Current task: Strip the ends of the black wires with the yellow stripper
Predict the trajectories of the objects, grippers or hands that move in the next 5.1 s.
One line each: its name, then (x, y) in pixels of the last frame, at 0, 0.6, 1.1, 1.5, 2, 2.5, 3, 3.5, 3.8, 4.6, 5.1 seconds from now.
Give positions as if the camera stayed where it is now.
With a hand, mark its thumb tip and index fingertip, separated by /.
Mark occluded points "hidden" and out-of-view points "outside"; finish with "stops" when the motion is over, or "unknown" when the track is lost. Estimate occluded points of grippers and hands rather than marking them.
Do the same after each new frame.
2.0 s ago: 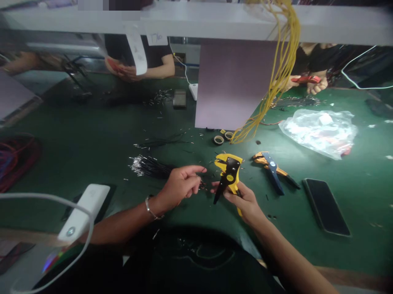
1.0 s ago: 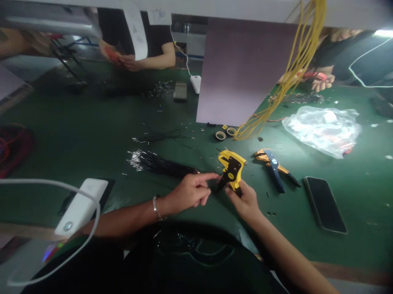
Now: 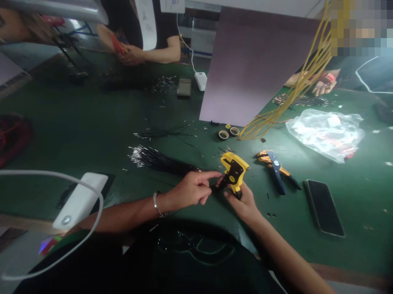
yellow and black wire stripper: (233, 175) (233, 174) (231, 173) (229, 172) (230, 170) (240, 176) (233, 178) (248, 171) (236, 178) (231, 183) (231, 185)
left hand: (208, 192)/(222, 175) (208, 191)/(222, 175) (208, 191)/(221, 175) (207, 190)/(221, 174) (209, 183)/(217, 173) (209, 170)/(211, 168) (208, 170)/(210, 166) (198, 159)/(202, 160) (199, 163)/(204, 167) (199, 167)/(205, 170) (200, 168)/(205, 173)
right hand: (226, 191)/(224, 184) (222, 186)/(223, 182) (222, 183)/(223, 182) (222, 183)/(224, 184) (223, 181)/(225, 185) (227, 193)/(228, 180) (225, 191)/(224, 182) (241, 190)/(236, 176) (232, 200)/(223, 186) (224, 203)/(220, 196) (221, 203)/(220, 199)

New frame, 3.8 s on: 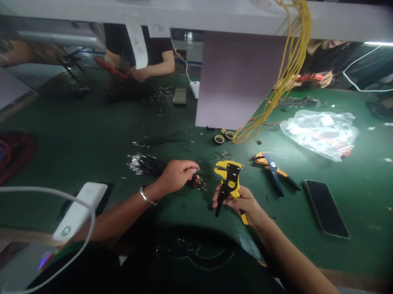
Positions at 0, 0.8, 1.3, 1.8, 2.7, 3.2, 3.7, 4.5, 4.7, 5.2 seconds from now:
yellow and black wire stripper: (231, 181) (227, 187) (226, 189) (224, 190) (222, 183) (220, 184) (223, 180) (226, 178) (226, 178) (221, 183)
right hand: (228, 204)/(219, 191) (220, 207)/(216, 201) (218, 208)/(216, 203) (214, 208)/(215, 206) (214, 201)/(213, 199) (214, 200)/(213, 199) (214, 196)/(213, 196) (218, 193)/(216, 190) (219, 194)/(215, 190) (217, 201)/(212, 197)

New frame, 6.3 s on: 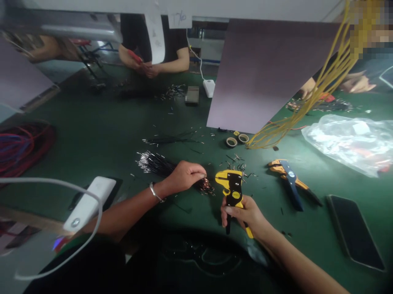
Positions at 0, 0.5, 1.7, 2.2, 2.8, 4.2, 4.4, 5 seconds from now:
yellow and black wire stripper: (235, 191) (234, 190) (227, 193) (225, 195) (224, 198) (220, 211) (221, 211) (221, 215)
single black wire: hidden hidden (191, 182) (189, 180) (187, 180) (187, 190) stops
left hand: (204, 175)/(206, 178) (203, 178)/(200, 180) (207, 164)/(202, 176) (205, 162)/(199, 173) (205, 163)/(198, 173) (209, 176)/(197, 191) (208, 174)/(196, 189) (208, 170)/(198, 187)
right hand: (225, 207)/(223, 207) (225, 205)/(225, 206) (219, 210)/(218, 211) (218, 211)/(217, 212) (216, 214)/(216, 216) (225, 222)/(219, 212) (226, 221)/(221, 218) (227, 224)/(220, 217)

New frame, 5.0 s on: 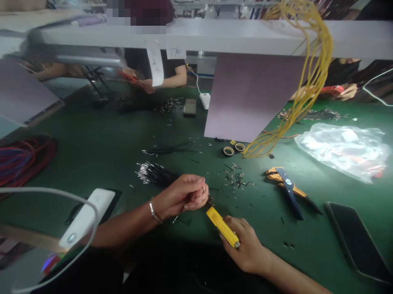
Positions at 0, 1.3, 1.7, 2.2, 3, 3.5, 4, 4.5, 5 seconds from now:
yellow and black wire stripper: (222, 226) (220, 215) (225, 209) (225, 208) (224, 204) (226, 209) (223, 204) stops
single black wire: (187, 201) (186, 194) (191, 203) (189, 195) (192, 199) (188, 192) (193, 203) (189, 192) (193, 202)
left hand: (206, 181)/(196, 198) (205, 177)/(197, 189) (210, 182)/(203, 197) (207, 177)/(200, 190) (209, 180)/(203, 194) (205, 173)/(198, 185) (212, 182)/(206, 198) (205, 173)/(198, 186) (208, 183)/(203, 199)
right hand: (228, 236)/(221, 229) (218, 236)/(218, 234) (219, 228)/(218, 225) (217, 227)/(218, 225) (218, 225)/(217, 223) (217, 226)/(217, 224) (216, 221)/(216, 219) stops

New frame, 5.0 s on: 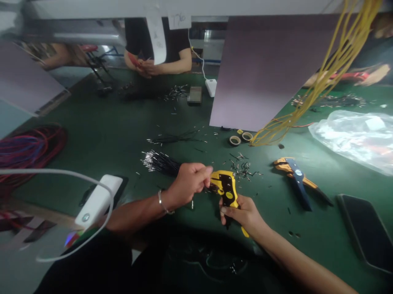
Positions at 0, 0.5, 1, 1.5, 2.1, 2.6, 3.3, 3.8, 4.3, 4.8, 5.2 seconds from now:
yellow and black wire stripper: (228, 192) (228, 191) (225, 191) (253, 180) (233, 192) (211, 214) (214, 210) stops
single black wire: (196, 188) (194, 185) (189, 179) (186, 173) (181, 172) (176, 169) (172, 166) stops
left hand: (211, 170)/(206, 185) (211, 164)/(204, 178) (209, 161)/(201, 174) (201, 154)/(194, 166) (197, 152)/(191, 163) (190, 147)/(185, 158) (184, 143)/(179, 153) stops
right hand: (218, 209)/(219, 207) (220, 207)/(221, 205) (219, 209)/(220, 207) (241, 191)/(241, 188) (228, 215)/(222, 209) (212, 218)/(225, 233) (229, 143)/(226, 142) (229, 128)/(227, 128) unknown

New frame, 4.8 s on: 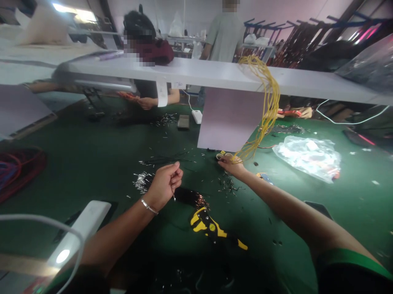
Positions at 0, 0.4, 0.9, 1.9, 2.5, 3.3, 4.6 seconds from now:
yellow and black wire stripper: (209, 226) (209, 226) (209, 228) hidden (239, 231) (233, 234) (218, 218)
single black wire: (172, 184) (171, 184) (173, 187) (177, 190) (177, 196) (179, 197) (181, 203)
left hand: (182, 164)/(179, 172) (181, 163)/(177, 172) (183, 165)/(179, 175) (188, 170)/(183, 178) (190, 172)/(186, 184) (194, 175)/(187, 186) (204, 185)/(196, 197)
right hand: (220, 163)/(220, 162) (224, 161)/(222, 159) (214, 236)/(224, 235) unknown

